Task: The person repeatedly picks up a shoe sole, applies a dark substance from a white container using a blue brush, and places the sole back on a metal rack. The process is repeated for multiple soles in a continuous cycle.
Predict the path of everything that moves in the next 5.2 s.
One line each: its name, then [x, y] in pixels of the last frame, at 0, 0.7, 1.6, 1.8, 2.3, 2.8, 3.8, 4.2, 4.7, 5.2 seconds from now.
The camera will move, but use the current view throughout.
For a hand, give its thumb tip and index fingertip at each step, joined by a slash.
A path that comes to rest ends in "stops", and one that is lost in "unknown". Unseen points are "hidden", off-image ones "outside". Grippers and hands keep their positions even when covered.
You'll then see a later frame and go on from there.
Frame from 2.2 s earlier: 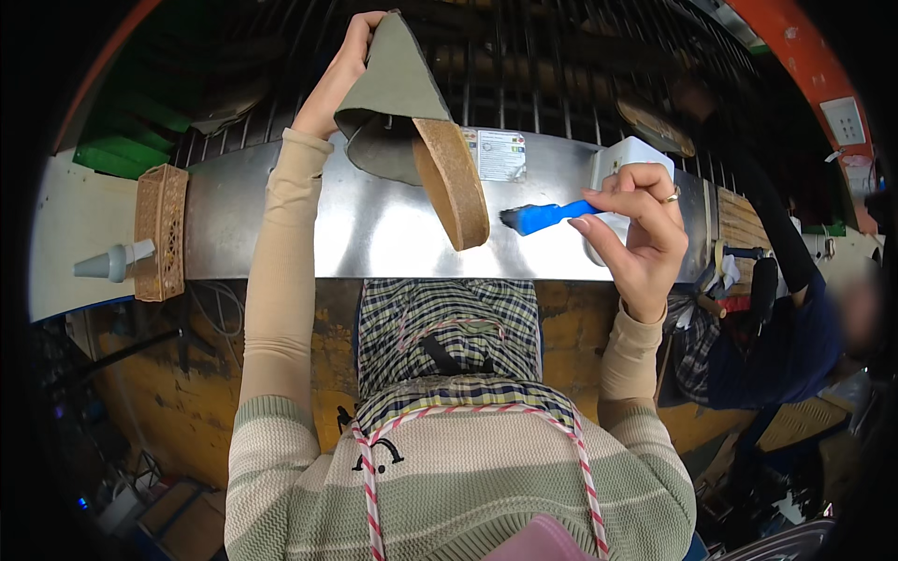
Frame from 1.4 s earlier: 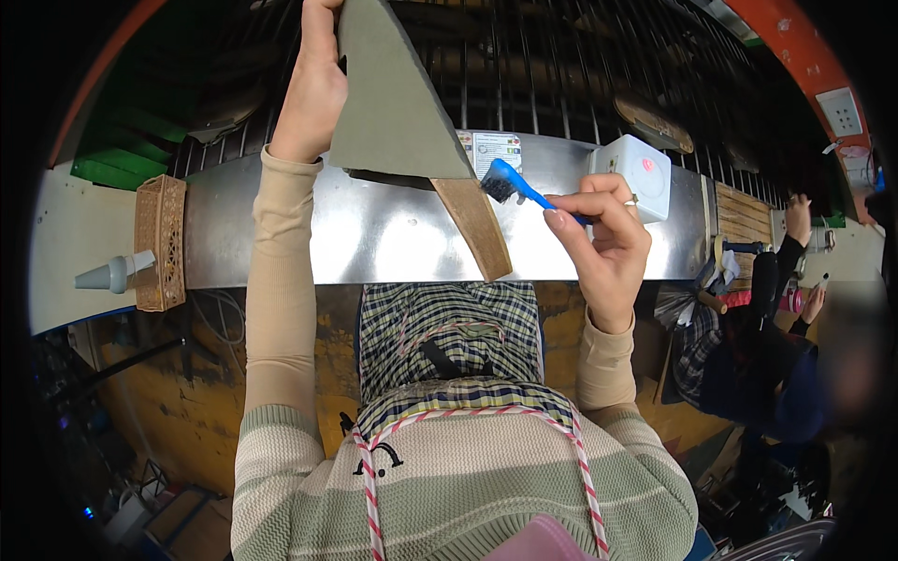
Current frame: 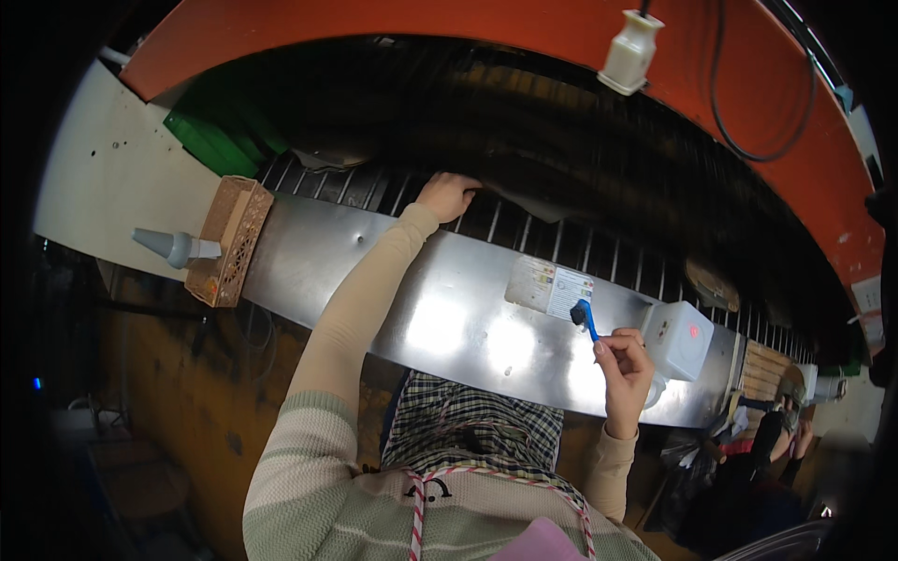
olive-strap cork sandal: [522, 194] [561, 204] stops
olive-strap cork sandal: [331, 151] [315, 152] [433, 284] [431, 284] [491, 311] [533, 332] [560, 353] [556, 355] [550, 361] [553, 363]
blue brush: [589, 321] [595, 335] [661, 402] [658, 403] [649, 401] [639, 403] [631, 303] [655, 300] [662, 305] [641, 328]
left hand: [467, 194]/[475, 181] [325, 141]/[327, 148] [445, 298]/[421, 288] [440, 292]/[418, 290] [395, 260]/[436, 253] [444, 298]/[481, 294] [470, 374]/[517, 364] [473, 408]/[508, 396] [466, 420]/[498, 409] [465, 419]/[498, 406]
right hand: [594, 347]/[597, 344] [599, 356]/[600, 356] [665, 414]/[671, 416] [659, 418]/[667, 420] [652, 413]/[659, 416] [644, 411]/[634, 413] [624, 334]/[635, 324] [646, 322]/[664, 313] [656, 327]/[677, 318] [643, 343]/[668, 333]

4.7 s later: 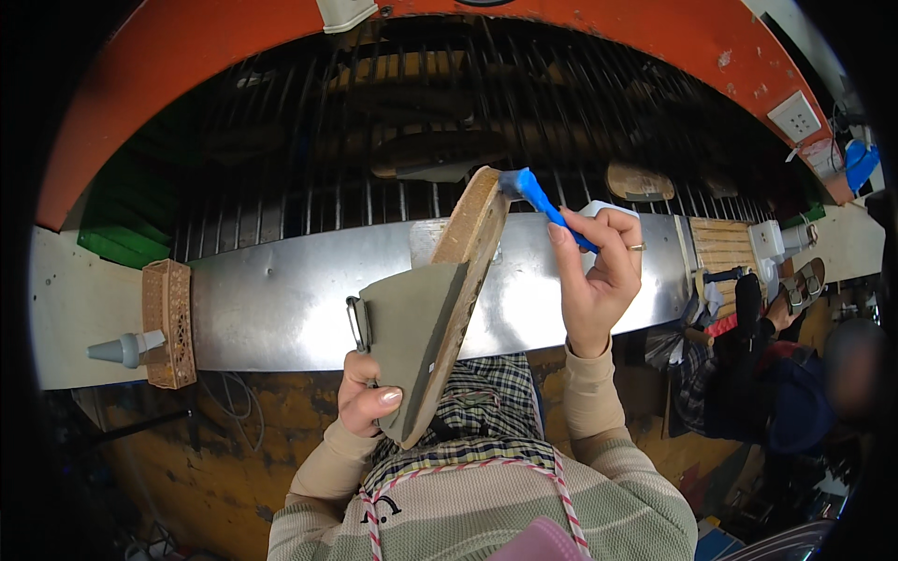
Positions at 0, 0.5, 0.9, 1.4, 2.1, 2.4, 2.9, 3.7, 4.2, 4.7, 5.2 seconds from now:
olive-strap cork sandal: [429, 306] [431, 305] [431, 305] [432, 305] [428, 297] [426, 288] [428, 291] [419, 283] [411, 276] [409, 274] [394, 256]
blue brush: [544, 206] [528, 238] [517, 259] [528, 236] [496, 253] [483, 248] [495, 226] [475, 301] [464, 335] [460, 327] [454, 363]
left hand: [387, 395]/[417, 374] [384, 395]/[415, 371] [384, 396]/[416, 370] [387, 392]/[421, 368] [372, 357]/[422, 336] [390, 340]/[437, 322] [391, 346]/[437, 330] [368, 315]/[419, 303] [363, 297]/[411, 273] [357, 277]/[401, 253] [334, 267]/[373, 241]
right hand: [550, 231]/[565, 212] [541, 253]/[558, 231] [537, 269]/[552, 245] [543, 253]/[559, 233] [506, 273]/[515, 254] [495, 275]/[501, 259] [507, 248]/[521, 229] [493, 309]/[507, 284] [485, 337]/[496, 312] [483, 331]/[492, 307] [488, 352]/[493, 330]

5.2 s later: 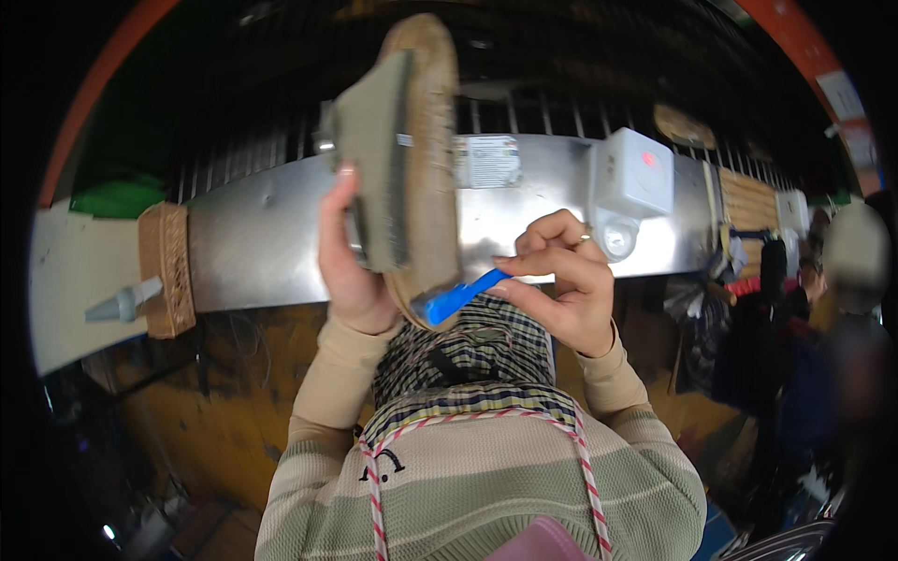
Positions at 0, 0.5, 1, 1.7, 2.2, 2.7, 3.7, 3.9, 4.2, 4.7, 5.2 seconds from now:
olive-strap cork sandal: [400, 168] [355, 154] [352, 141] [419, 155] [400, 144] [399, 148] [407, 176] [411, 185] [423, 192] [423, 198] [444, 225]
blue brush: [466, 293] [635, 249] [652, 253] [487, 190] [500, 197] [497, 171] [492, 202] [494, 218] [498, 175] [498, 223] [507, 192]
left hand: [329, 182]/[376, 152] [325, 162]/[323, 123] [316, 152]/[317, 116] [419, 193]/[384, 129] [422, 181]/[373, 116] [442, 211]/[375, 129] [430, 219]/[383, 138] [423, 216]/[388, 145] [427, 218]/[398, 153] [427, 203]/[408, 157] [433, 205]/[436, 200]
right hand: [505, 282]/[512, 257] [646, 268]/[654, 270] [661, 278]/[658, 286] [501, 213]/[506, 195] [516, 228]/[524, 204] [519, 204]/[527, 181] [501, 222]/[512, 192] [503, 232]/[515, 198] [504, 209]/[514, 179] [506, 225]/[518, 195] [514, 211]/[528, 180]

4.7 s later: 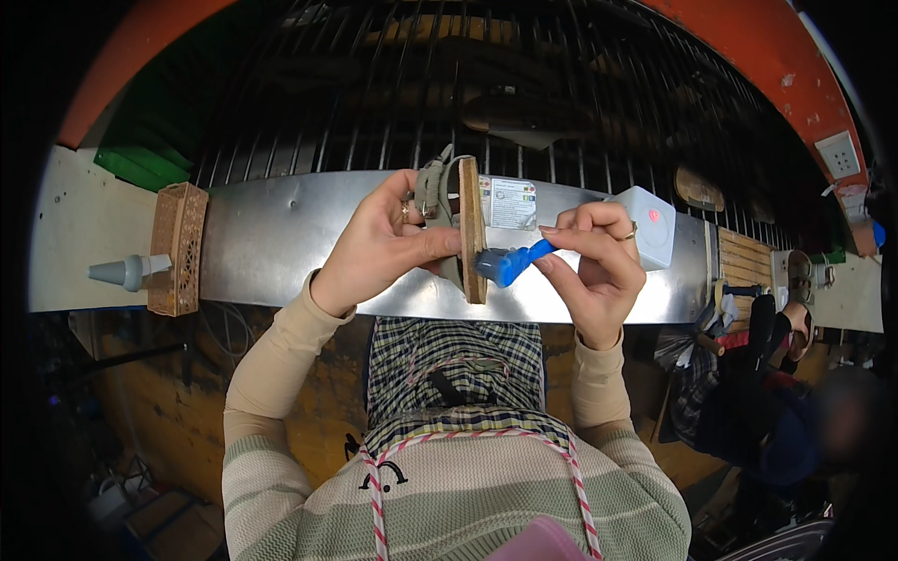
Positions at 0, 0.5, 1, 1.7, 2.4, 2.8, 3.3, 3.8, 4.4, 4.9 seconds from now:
olive-strap cork sandal: [457, 227] [471, 254] [467, 267] [467, 261] [468, 262] [462, 251] [463, 224] [455, 238] [394, 214] [363, 198]
blue brush: [522, 258] [533, 232] [525, 268] [546, 242] [536, 260] [518, 251] [559, 208] [535, 249] [590, 224] [639, 268]
left hand: [463, 231]/[447, 188] [467, 234]/[464, 231] [466, 226]/[464, 256] [480, 213]/[464, 255] [476, 214]/[466, 252] [462, 202]/[461, 235] [476, 189]/[446, 213] [474, 192]/[453, 231] [390, 176]/[393, 186] [337, 169]/[324, 147]
right hand: [528, 261]/[543, 236] [536, 249]/[554, 223] [547, 255]/[562, 229] [556, 245]/[575, 218] [556, 254]/[570, 225] [529, 251]/[535, 224] [557, 229]/[572, 204] [552, 247]/[567, 222] [598, 245]/[606, 229] [647, 286]/[654, 282]

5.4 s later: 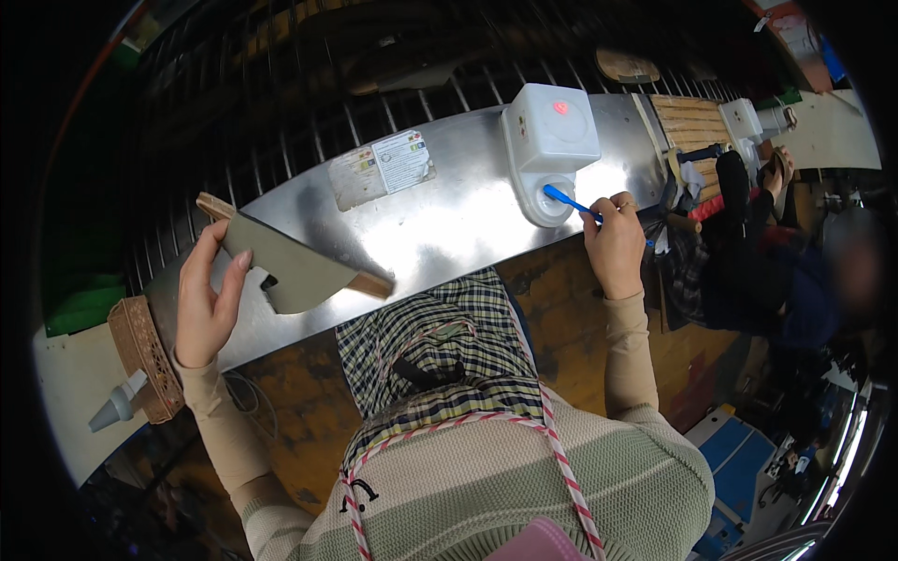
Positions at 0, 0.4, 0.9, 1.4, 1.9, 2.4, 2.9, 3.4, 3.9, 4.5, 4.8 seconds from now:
olive-strap cork sandal: [292, 261] [232, 289] [347, 272] [348, 272] [342, 273] [328, 264] [317, 253] [296, 232] [298, 236] [293, 234] [287, 232]
blue brush: [571, 202] [591, 203] [448, 152] [372, 154] [378, 152] [383, 218] [370, 229] [345, 207] [339, 189] [362, 232] [395, 281]
left hand: [244, 264]/[235, 235] [197, 241]/[169, 198] [338, 197]/[287, 145] [363, 231]/[295, 147] [356, 228]/[287, 143] [339, 216]/[255, 130] [314, 185]/[237, 124] [280, 166]/[216, 118] [288, 170]/[217, 117] [279, 169]/[212, 116] [273, 166]/[206, 117]
right hand: [588, 217]/[598, 215] [606, 226]/[608, 231] [466, 191]/[459, 187] [394, 179]/[397, 158] [397, 167]/[402, 139] [405, 218]/[404, 188] [391, 222]/[389, 193] [380, 236]/[379, 213] [375, 206]/[374, 180] [391, 235]/[385, 203] [417, 272]/[408, 242]

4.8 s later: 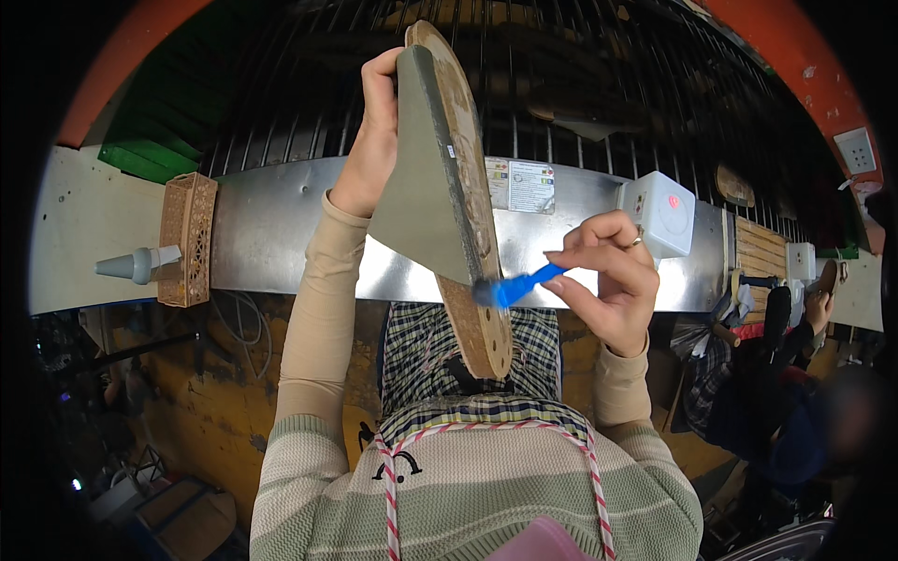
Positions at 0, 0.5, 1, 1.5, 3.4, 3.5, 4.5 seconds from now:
olive-strap cork sandal: [442, 196] [457, 205] [422, 160] [421, 160] [438, 192] stops
blue brush: [525, 283] [530, 206] [552, 260] [542, 240] [540, 213] [532, 206] [531, 235]
left hand: [459, 134]/[417, 55] [476, 150]/[440, 60] [406, 95]/[376, 51] [408, 106]/[364, 55] [431, 139]/[395, 87] [432, 140]/[396, 87] [421, 134]/[391, 99]
right hand: [545, 285]/[552, 257] [552, 224]/[563, 200] [570, 292]/[573, 277] [568, 272]/[572, 256] [546, 248]/[552, 225] [545, 242]/[551, 219] [519, 266]/[526, 235]

